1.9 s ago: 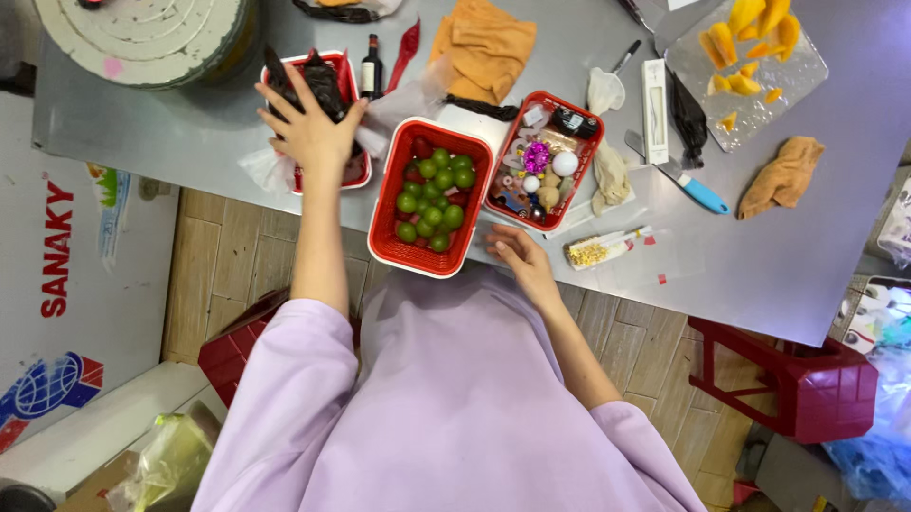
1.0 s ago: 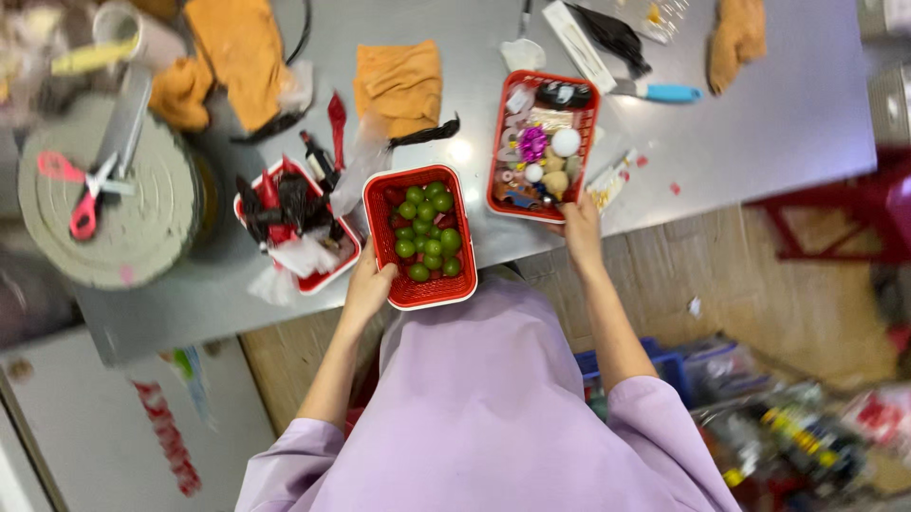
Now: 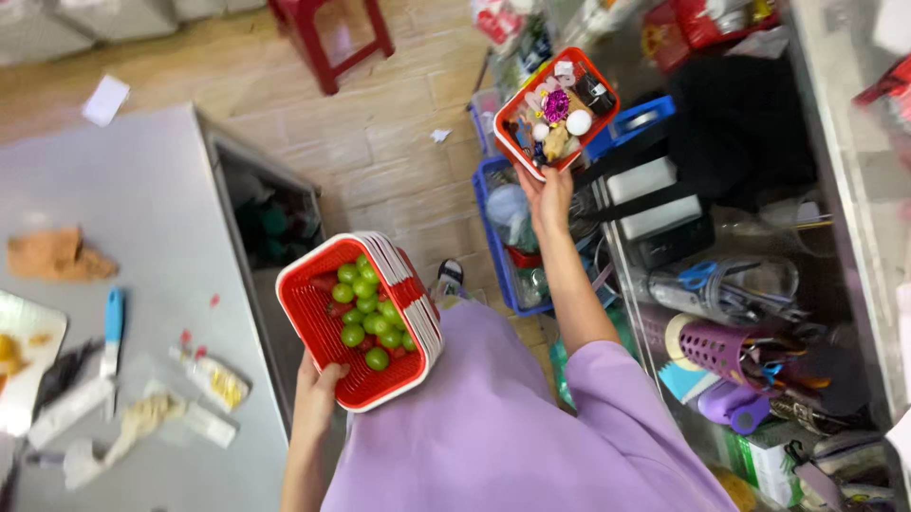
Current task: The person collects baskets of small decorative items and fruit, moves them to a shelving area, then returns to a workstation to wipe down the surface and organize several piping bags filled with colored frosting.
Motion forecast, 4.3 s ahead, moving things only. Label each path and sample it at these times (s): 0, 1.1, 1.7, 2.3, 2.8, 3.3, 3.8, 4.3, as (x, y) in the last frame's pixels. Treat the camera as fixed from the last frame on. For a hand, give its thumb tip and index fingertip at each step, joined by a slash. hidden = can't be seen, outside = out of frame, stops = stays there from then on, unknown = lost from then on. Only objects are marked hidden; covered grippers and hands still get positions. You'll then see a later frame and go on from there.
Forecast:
stack of red and white baskets with green fruit: (360, 320) (371, 185) (401, 139) (551, 2) outside outside (564, 76) outside
red basket of small decorations: (557, 112) (669, 25) (669, 25) (669, 25) (669, 25) (542, 106) (453, 164) (490, 32)
black bag with straps: (712, 135) (712, 135) (680, 180) (617, 168) stops
jar with orange contents: hidden outside (752, 17) (752, 17) hidden hidden hidden hidden
left hand: (340, 366)/(334, 328) (340, 222)/(344, 197) (357, 178)/(366, 149) outside outside (501, 5)/outside (531, 80)/(531, 47) (453, 71)/(451, 18)
right hand: (544, 168)/(549, 147) outside (773, 102)/(797, 107) (472, 235)/(472, 219) (527, 171)/(541, 167) (498, 184)/(491, 176) (439, 243)/(438, 231) (461, 111)/(454, 101)

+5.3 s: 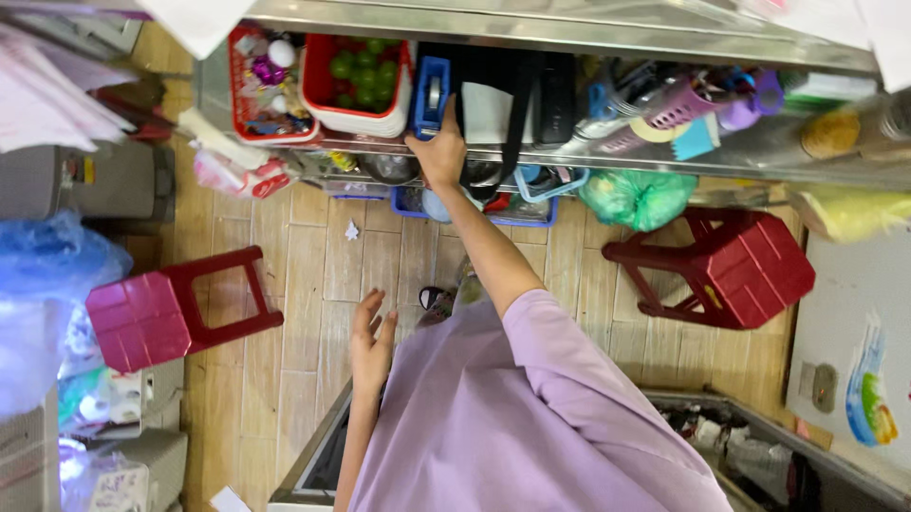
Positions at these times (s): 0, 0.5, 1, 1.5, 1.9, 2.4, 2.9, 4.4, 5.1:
stack of red and white baskets with green fruit: (357, 82) (357, 82) (357, 82) (357, 82) (357, 82) (357, 82) (500, 74) hidden hidden
blue tape dispenser: (431, 97) (588, 198) (797, 160) (802, 129) stops
black bag with straps: (498, 100) (498, 100) (498, 100) (512, 67) (530, 57) (580, 50) stops
left hand: (392, 314)/(381, 293) (450, 284)/(442, 262) (577, 220)/(570, 200) (488, 82)/(455, 47) (506, 51)/(507, 26) outside/(366, 5) (490, 107)/(438, 97) outside outside
right hand: (408, 131)/(454, 90) (569, 233)/(583, 195) (733, 186)/(783, 172) (737, 209)/(801, 202) (713, 218)/(757, 207) (710, 226)/(740, 210) (692, 245)/(709, 224) outside outside

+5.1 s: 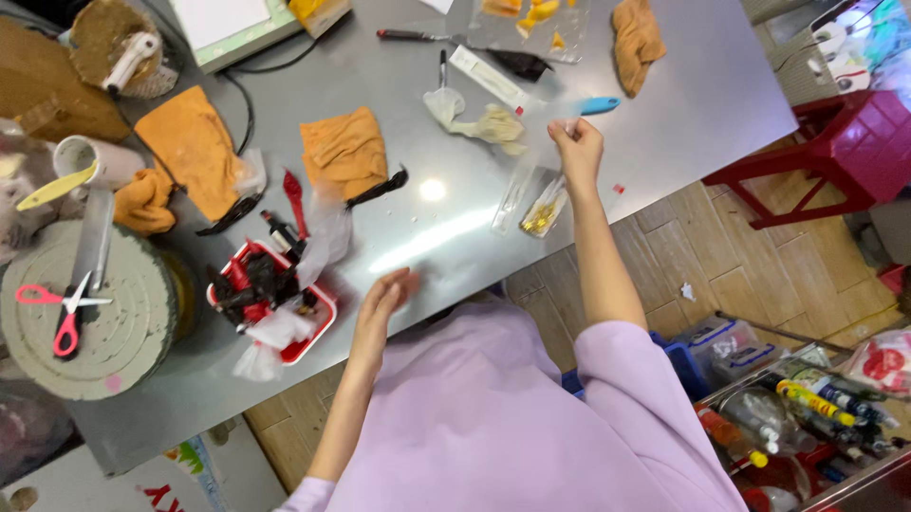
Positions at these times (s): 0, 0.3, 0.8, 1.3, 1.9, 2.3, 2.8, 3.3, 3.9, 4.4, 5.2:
translucent plastic scraper sheet: (548, 125) (567, 155) (574, 148) (495, 167) (497, 186) (591, 186) (609, 174) (577, 188) (659, 282) (660, 483) outside
translucent plastic scraper sheet: hidden hidden hidden (642, 189) (593, 206) (591, 196) (607, 176) (575, 190) (658, 283) (658, 483) outside
left hand: (396, 284)/(408, 268) (551, 175)/(543, 128) (556, 172)/(530, 152) (496, 176)/(484, 141) (494, 206)/(488, 184) (577, 188)/(578, 168) (605, 178)/(609, 150) (572, 196)/(569, 181) (650, 296)/(660, 279) (653, 484)/(683, 471) (845, 500)/(848, 466)
right hand: (550, 124)/(553, 123) (591, 156)/(587, 155) (594, 175)/(602, 153) (612, 189)/(673, 178) (618, 210)/(621, 211) (611, 215)/(605, 220) (608, 189)/(621, 176) (581, 205)/(603, 188) (629, 325)/(636, 323) (616, 509)/(630, 501) outside

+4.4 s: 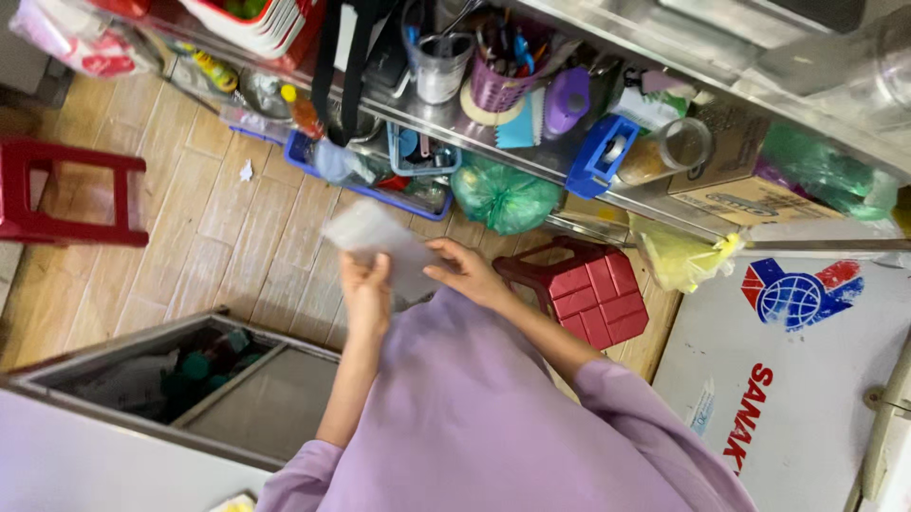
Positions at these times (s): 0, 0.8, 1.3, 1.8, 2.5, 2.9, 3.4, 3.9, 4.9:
stack of red and white baskets with green fruit: (249, 20) (249, 20) outside outside outside outside outside outside outside
red basket of small decorations: hidden hidden outside outside (338, 65) (417, 90) (418, 99) (414, 130) (322, 9)
translucent plastic scraper sheet: (384, 249) (499, 163) (487, 151) (490, 169) (478, 68) (398, 20) (392, 31) (383, 62) outside
translucent plastic scraper sheet: (384, 252) (504, 179) (494, 168) (498, 185) (492, 82) (407, 28) (396, 36) (385, 65) outside
left hand: (385, 258)/(363, 234) (352, 15)/(329, 16) outside/(371, 2) outside (285, 98)/(278, 107) (370, 116)/(361, 115) (370, 129)/(363, 129) (362, 162)/(353, 169) (314, 57)/(304, 63)
right hand: (427, 277)/(422, 255) (515, 201)/(516, 188) (507, 193)/(510, 179) (514, 216)/(516, 207) (512, 112)/(520, 96) (466, 48)/(461, 35) (454, 79)/(452, 17) (428, 84)/(428, 71) (429, 69)/(424, 49)

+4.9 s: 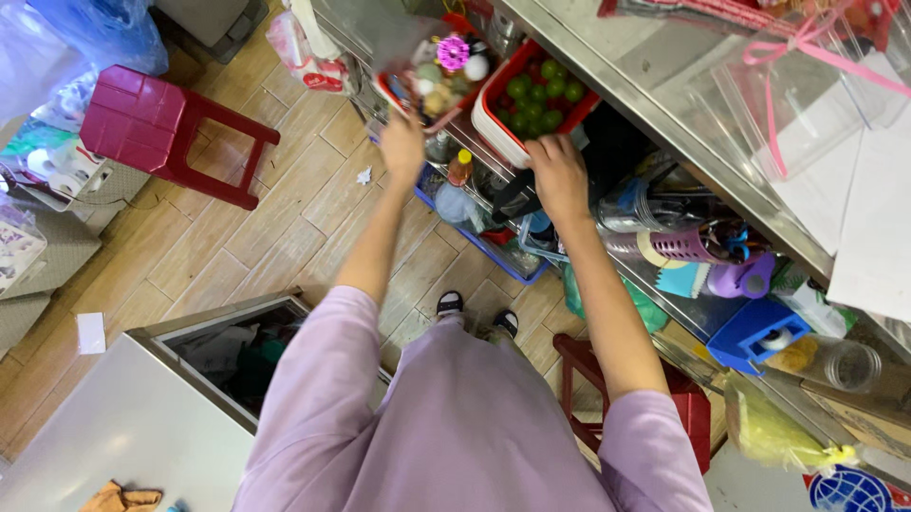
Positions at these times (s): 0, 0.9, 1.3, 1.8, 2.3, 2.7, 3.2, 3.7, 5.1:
stack of red and white baskets with green fruit: (535, 102) (515, 131) (513, 98) stops
red basket of small decorations: (438, 74) (466, 73) (449, 33) stops
left hand: (412, 109)/(400, 109) (480, 131)/(462, 139) (400, 65)/(397, 69) outside outside outside outside outside outside
right hand: (525, 163)/(528, 146) (524, 205)/(518, 177) (529, 220)/(532, 198) (507, 209)/(506, 192) (483, 223)/(481, 209) (468, 221)/(465, 208) (468, 212)/(467, 199) (465, 204)/(464, 189) (456, 206)/(455, 193)

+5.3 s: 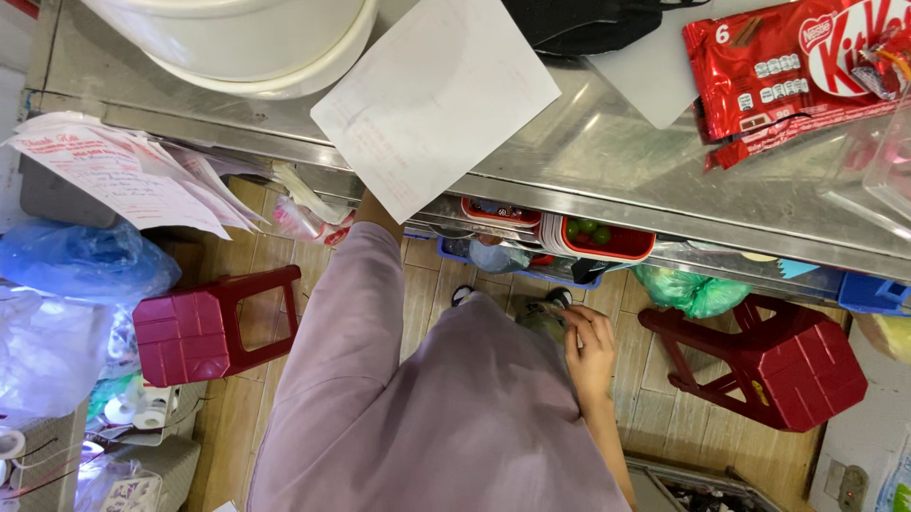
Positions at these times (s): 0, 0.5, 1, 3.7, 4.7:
left hand: (428, 119)/(421, 107) (444, 151)/(438, 139) (416, 156)/(408, 145) outside outside
right hand: (571, 327)/(566, 314) (545, 327)/(539, 316) (548, 333)/(543, 323) outside outside

